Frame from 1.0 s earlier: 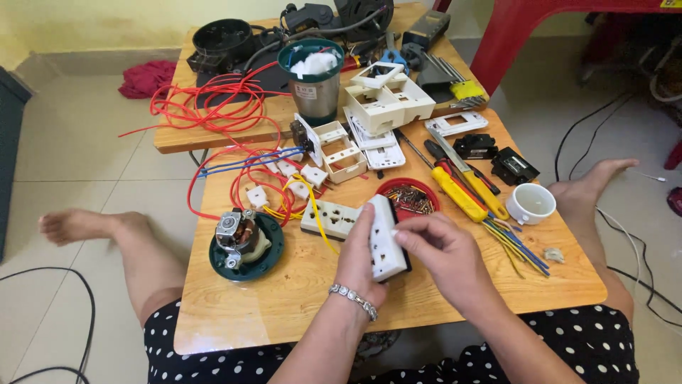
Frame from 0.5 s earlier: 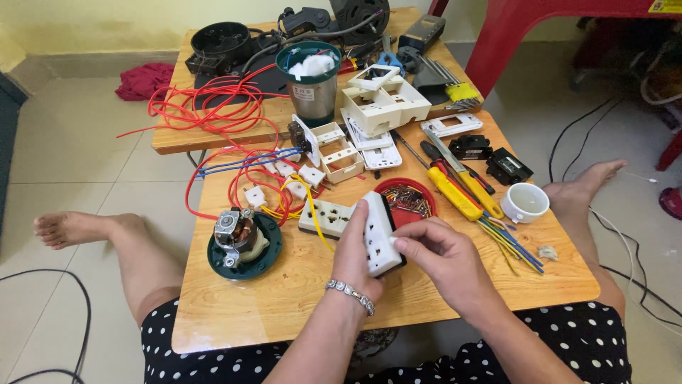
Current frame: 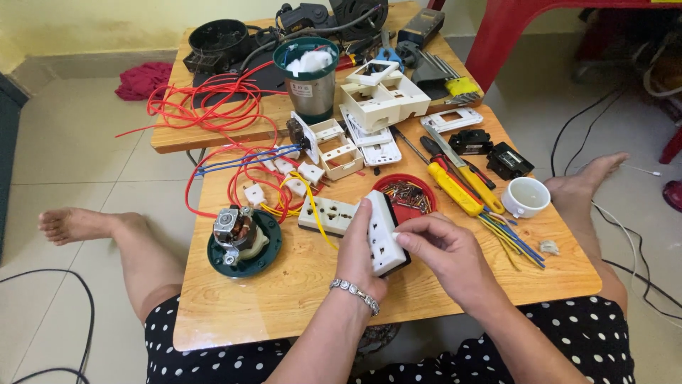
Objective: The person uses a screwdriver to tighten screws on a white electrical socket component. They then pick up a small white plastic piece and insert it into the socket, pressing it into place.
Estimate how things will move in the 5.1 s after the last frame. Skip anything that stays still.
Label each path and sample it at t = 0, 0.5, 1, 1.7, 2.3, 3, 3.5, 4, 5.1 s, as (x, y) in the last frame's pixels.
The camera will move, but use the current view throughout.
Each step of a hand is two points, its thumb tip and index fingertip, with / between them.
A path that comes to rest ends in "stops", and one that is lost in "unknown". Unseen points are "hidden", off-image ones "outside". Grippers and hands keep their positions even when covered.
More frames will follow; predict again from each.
white power socket with black base: (385, 234) (390, 237) (389, 233) (396, 238) (394, 232) (383, 227) (381, 227) (382, 222) (378, 218)
small white cotton wad: (395, 236) (399, 230) (400, 228) (403, 223) (403, 207) (395, 229) (394, 233) (399, 240) (400, 246)
left hand: (364, 193)/(377, 210) (371, 198)/(382, 214) (370, 195)/(383, 211) (378, 201)/(391, 215) (379, 195)/(394, 211) (364, 188)/(383, 210) (362, 188)/(380, 208) (364, 184)/(384, 204) (369, 182)/(372, 195)
right hand: (398, 242)/(395, 233) (403, 235)/(399, 228) (401, 231)/(398, 224) (408, 229)/(402, 221) (404, 214)/(401, 205) (398, 233)/(393, 225) (400, 237)/(395, 230) (406, 243)/(398, 235) (405, 250)/(400, 240)

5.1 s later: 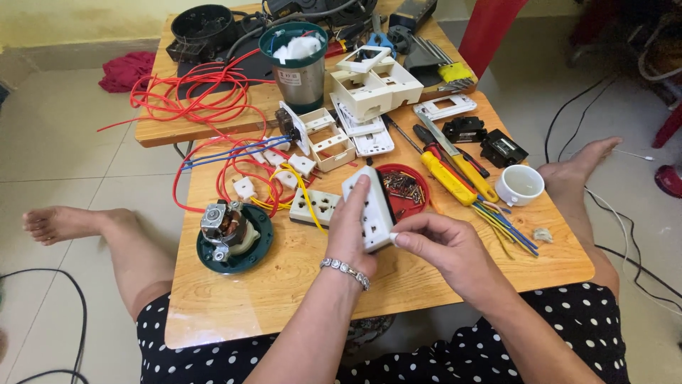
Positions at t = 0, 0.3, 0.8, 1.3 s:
small white cotton wad: (393, 238) (391, 234) (404, 214) (397, 215)
left hand: (362, 173)/(365, 186) (354, 172)/(356, 184) (351, 178)/(335, 192) (357, 177)/(338, 191)
right hand: (399, 242)/(393, 231) (394, 239)/(390, 227) (402, 220)/(405, 204) (395, 225)/(397, 211)

